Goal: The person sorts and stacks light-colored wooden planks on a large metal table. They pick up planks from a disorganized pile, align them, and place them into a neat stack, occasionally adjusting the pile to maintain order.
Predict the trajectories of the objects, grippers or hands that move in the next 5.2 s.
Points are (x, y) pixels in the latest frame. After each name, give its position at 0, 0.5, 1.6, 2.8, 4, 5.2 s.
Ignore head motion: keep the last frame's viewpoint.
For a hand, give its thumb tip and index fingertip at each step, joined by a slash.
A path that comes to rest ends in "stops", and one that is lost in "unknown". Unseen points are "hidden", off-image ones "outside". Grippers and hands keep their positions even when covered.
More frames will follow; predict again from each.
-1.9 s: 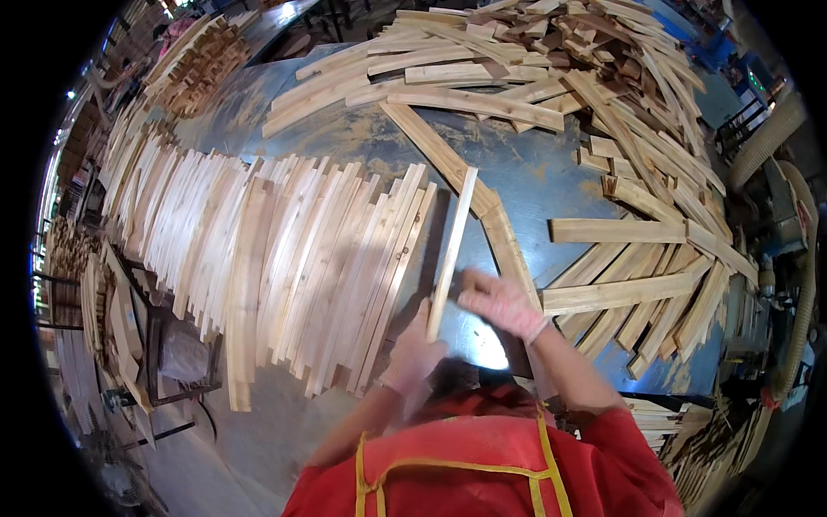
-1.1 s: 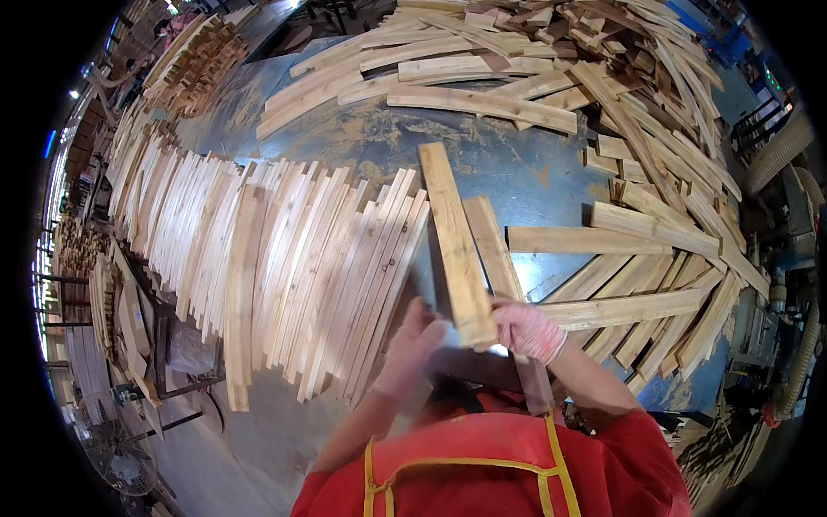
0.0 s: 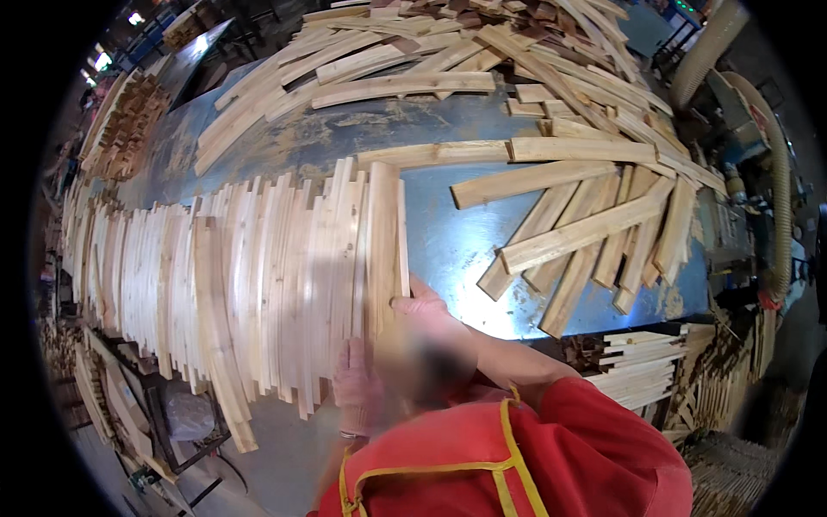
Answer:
tan wooden plank: (385, 252) (366, 275) hidden hidden hidden hidden
long wooden plank: (402, 265) (376, 276) hidden hidden hidden hidden
pale wooden plank: (581, 234) (589, 222) (425, 242) (416, 259) (391, 290) hidden
light wooden plank: (532, 182) (532, 182) (532, 182) (473, 207) (402, 290) hidden
light wooden plank: (527, 239) (527, 239) (527, 239) (527, 239) (550, 250) (428, 277)
left hand: (381, 369)/(359, 341) (374, 347)/(351, 312) (407, 335)/(376, 297) (436, 317)/(430, 307) (499, 305)/(484, 261) (430, 360)/(415, 334)
right hand: (396, 304)/(394, 284) (565, 254)/(552, 218) (411, 252)/(425, 240) (469, 271)/(486, 228) (573, 186)/(557, 161) (549, 187)/(543, 159)

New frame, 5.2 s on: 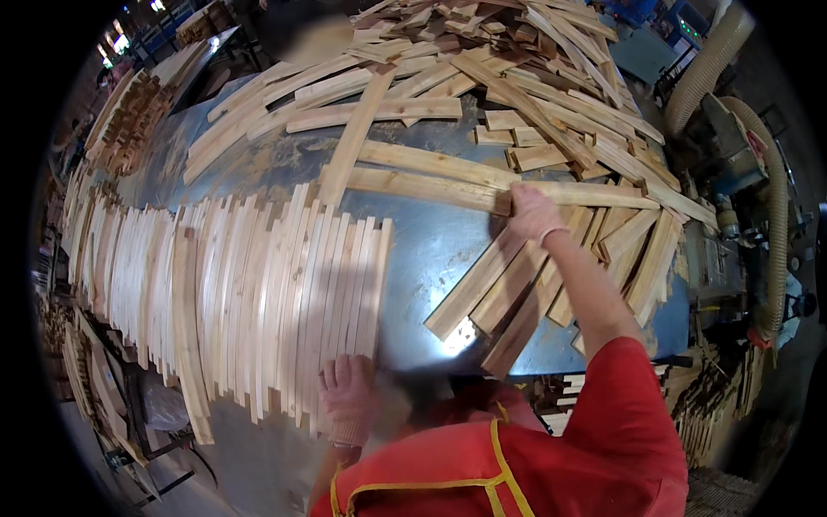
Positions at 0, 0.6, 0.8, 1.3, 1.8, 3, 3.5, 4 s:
knotty wooden plank: (581, 196) (443, 254) (392, 274) (384, 288) (383, 291) hidden hidden hidden
long wooden plank: (420, 189) (420, 189) (420, 189) (420, 189) (439, 216) (411, 304) (400, 315) hidden
knotty wooden plank: (439, 164) (439, 164) (433, 161) (448, 181) (445, 182) (491, 176) stops
curved wooden plank: hidden (606, 205) (606, 205) (606, 205) (606, 205) (606, 205) (553, 222) (522, 123)
left hand: (373, 384)/(359, 358) (485, 302)/(459, 279) (422, 313)/(407, 301) (390, 340)/(369, 307) (392, 357)/(368, 317) (426, 355)/(399, 314) (400, 363)/(395, 330) (424, 366)/(403, 332)
right hand: (513, 220)/(511, 189) (447, 239)/(441, 210) (450, 214)/(441, 162) (498, 223)/(494, 177) (486, 237)/(496, 190) (419, 424)/(415, 404) (549, 237)/(542, 218) (522, 151)/(492, 142)

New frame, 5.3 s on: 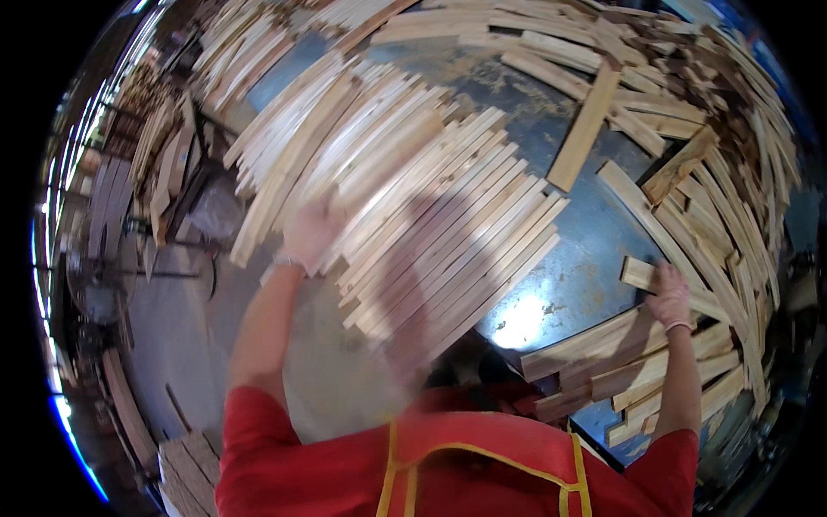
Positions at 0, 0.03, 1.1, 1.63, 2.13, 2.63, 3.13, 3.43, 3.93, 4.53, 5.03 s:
broad tan wooden plank: (584, 125) (584, 125) (584, 125) (584, 125) (584, 125) (584, 125) (584, 125) (584, 125) (584, 125) (467, 68) (431, 163)
curved wooden plank: (368, 172) (350, 174) (262, 116) stops
bundle of pale wooden planks: (465, 265) (465, 265) (500, 296) (550, 248) (580, 278) (470, 268) (470, 264) (481, 252) (382, 158) (358, 148) (358, 148)
left hand: (341, 212)/(333, 185) (329, 208)/(319, 181) (428, 311)/(417, 291) (539, 237)/(501, 199) (481, 249)/(463, 164) (397, 258)/(408, 246) (479, 340)/(488, 320) (470, 321)/(477, 312) (379, 242)/(395, 214) (300, 187)/(298, 177) (272, 203)/(284, 209)
right hand: (651, 296)/(663, 259) (652, 294)/(663, 257) (547, 273)/(573, 265) (595, 260)/(604, 250) (623, 312)/(656, 292) (517, 326)/(528, 301) (493, 300)/(516, 287) (491, 275)/(530, 278) (386, 179)/(433, 188) (497, 116)/(518, 95) (400, 212)/(425, 209)

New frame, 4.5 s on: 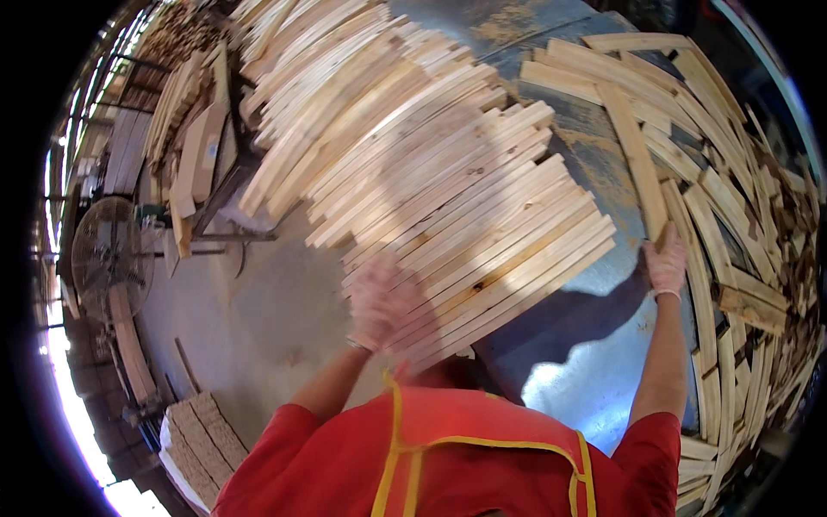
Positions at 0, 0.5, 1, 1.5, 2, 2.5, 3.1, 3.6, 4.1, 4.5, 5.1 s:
broad tan wooden plank: (636, 162) (571, 292) (571, 280) (571, 280) (571, 280) (571, 280) (571, 280) hidden hidden hidden hidden
broad pale wooden plank: hidden (444, 217) (467, 221) (555, 264) (479, 170) (406, 222) hidden hidden hidden hidden hidden
curved tan wooden plank: (691, 265) (691, 265) (691, 265) (691, 265) (676, 256) (648, 293) (540, 325) (528, 296) (501, 285) hidden hidden
tan wooden plank: hidden hidden hidden hidden hidden hidden hidden hidden (715, 411) (672, 380) (643, 383)
golden wooden plank: hidden hidden hidden hidden hidden hidden hidden hidden (697, 427) (690, 420) (649, 414)
left hand: (408, 286)/(403, 266) (355, 274)/(368, 276) (389, 311)/(396, 255) (492, 333)/(512, 293) (439, 214)/(429, 200) (383, 280)/(374, 262) (384, 337)/(396, 336) (418, 303)/(426, 280) (418, 277)/(426, 238) (588, 399)/(624, 362) (559, 423)/(589, 384)
right hand: (646, 246)/(674, 228) (523, 339)/(543, 330) (516, 331)/(545, 315) (531, 358)/(545, 320) (708, 334)/(730, 322) (635, 378)/(658, 359) (490, 367)/(511, 349) (511, 313)/(539, 296) (680, 386)/(700, 390) (659, 407)/(670, 404) (624, 405)/(626, 393)

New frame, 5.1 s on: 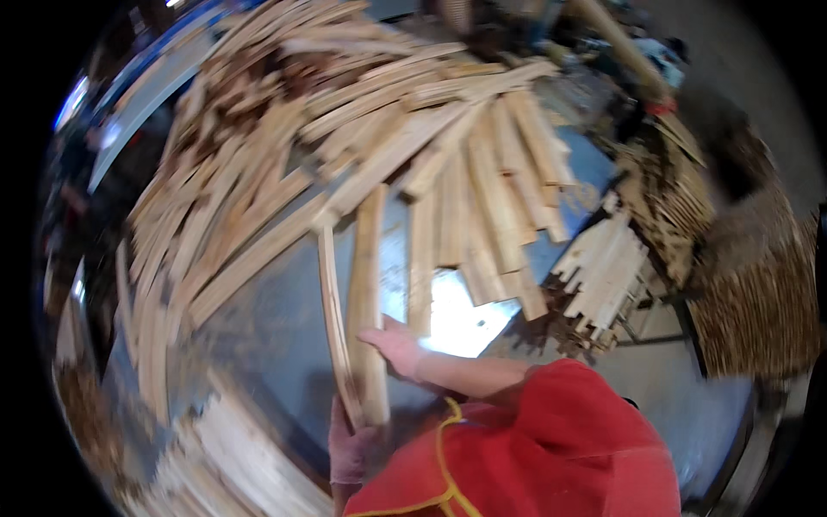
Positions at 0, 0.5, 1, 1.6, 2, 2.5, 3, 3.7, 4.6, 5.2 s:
tan wooden plank: (335, 323) (303, 435) (262, 451) hidden hidden hidden hidden hidden hidden hidden
golden wooden plank: (366, 304) (306, 419) (277, 443) hidden hidden hidden hidden hidden hidden hidden
pale wooden plank: (381, 162) (381, 162) (329, 282) (364, 330) (314, 402) (289, 438) hidden hidden hidden hidden
pair of light wooden planks: hidden (420, 272) (420, 272) (382, 247) (361, 321) (300, 435) (297, 436) hidden hidden hidden
long tan wooden plank: hidden hidden hidden hidden (427, 240) (427, 240) (404, 271) (365, 353) (310, 421) hidden
light wooden plank: hidden hidden hidden (361, 195) (361, 195) (361, 195) (361, 195) (331, 260) (316, 413) hidden
knotty wooden plank: hidden hidden hidden hidden (428, 145) (428, 145) (428, 145) (324, 212) (304, 300) (321, 396)
left hand: (372, 424)/(344, 387) (388, 493)/(354, 478) (343, 454)/(305, 448) (387, 398)/(351, 374) (373, 458)/(352, 452) (352, 457)/(313, 455) (385, 391)/(345, 372) (410, 451)/(384, 441) (372, 465)/(337, 459) (337, 417)/(302, 391)
right hand: (361, 339)/(363, 325) (349, 462)/(347, 437) (320, 331)/(302, 320) (384, 200)/(419, 172) (354, 257)/(371, 223) (312, 416)/(294, 401) (394, 302)/(367, 296) (369, 223)/(365, 207) (353, 290)/(338, 262) (348, 341)/(325, 345)

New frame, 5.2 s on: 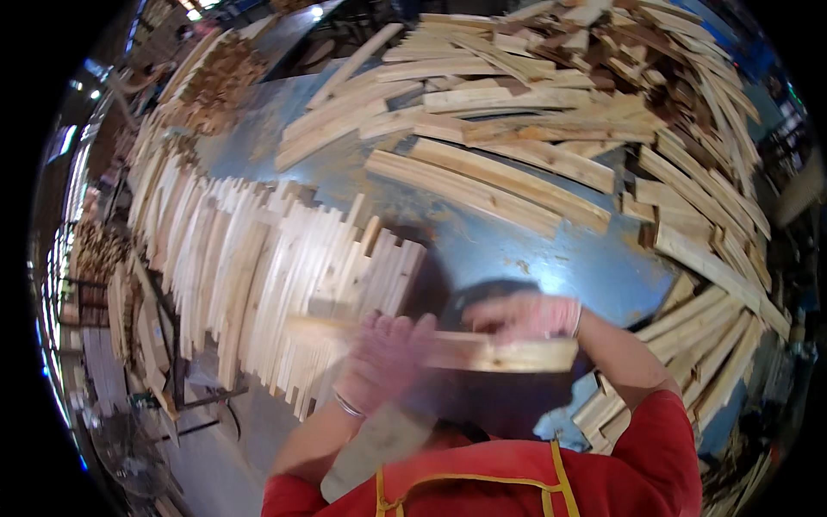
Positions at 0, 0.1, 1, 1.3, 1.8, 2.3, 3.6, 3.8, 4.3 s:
knotty wooden plank: (433, 346) (398, 319) (287, 329) (287, 329) hidden hidden hidden hidden hidden
pair of curved wooden planks: (485, 185) (477, 186) (460, 243) (411, 331) (383, 331) hidden hidden hidden hidden
pale wooden plank: hidden hidden (621, 326) (621, 326) (616, 317) (570, 346) (423, 353) (423, 353) hidden
tan wooden plank: hidden hidden hidden hidden (654, 325) (663, 335) (658, 357) (671, 341) (615, 367)
golden wooden plank: hidden hidden hidden hidden hidden hidden (691, 413) (691, 413) (578, 459)
left hand: (412, 357)/(420, 316) (373, 351)/(362, 311) (368, 357)/(346, 335) (408, 372)/(395, 335) (444, 372)/(442, 331) (500, 392)/(503, 354) (537, 414)/(552, 368) (556, 408)/(570, 370) (458, 416)/(467, 404)
right hand: (498, 336)/(476, 307) (506, 242)/(501, 222) (467, 303)/(484, 262) (400, 418)/(408, 388) (590, 319)/(583, 300) (651, 328)/(674, 311) (593, 386)/(589, 356) (652, 356)/(650, 325) (619, 335)/(615, 326)

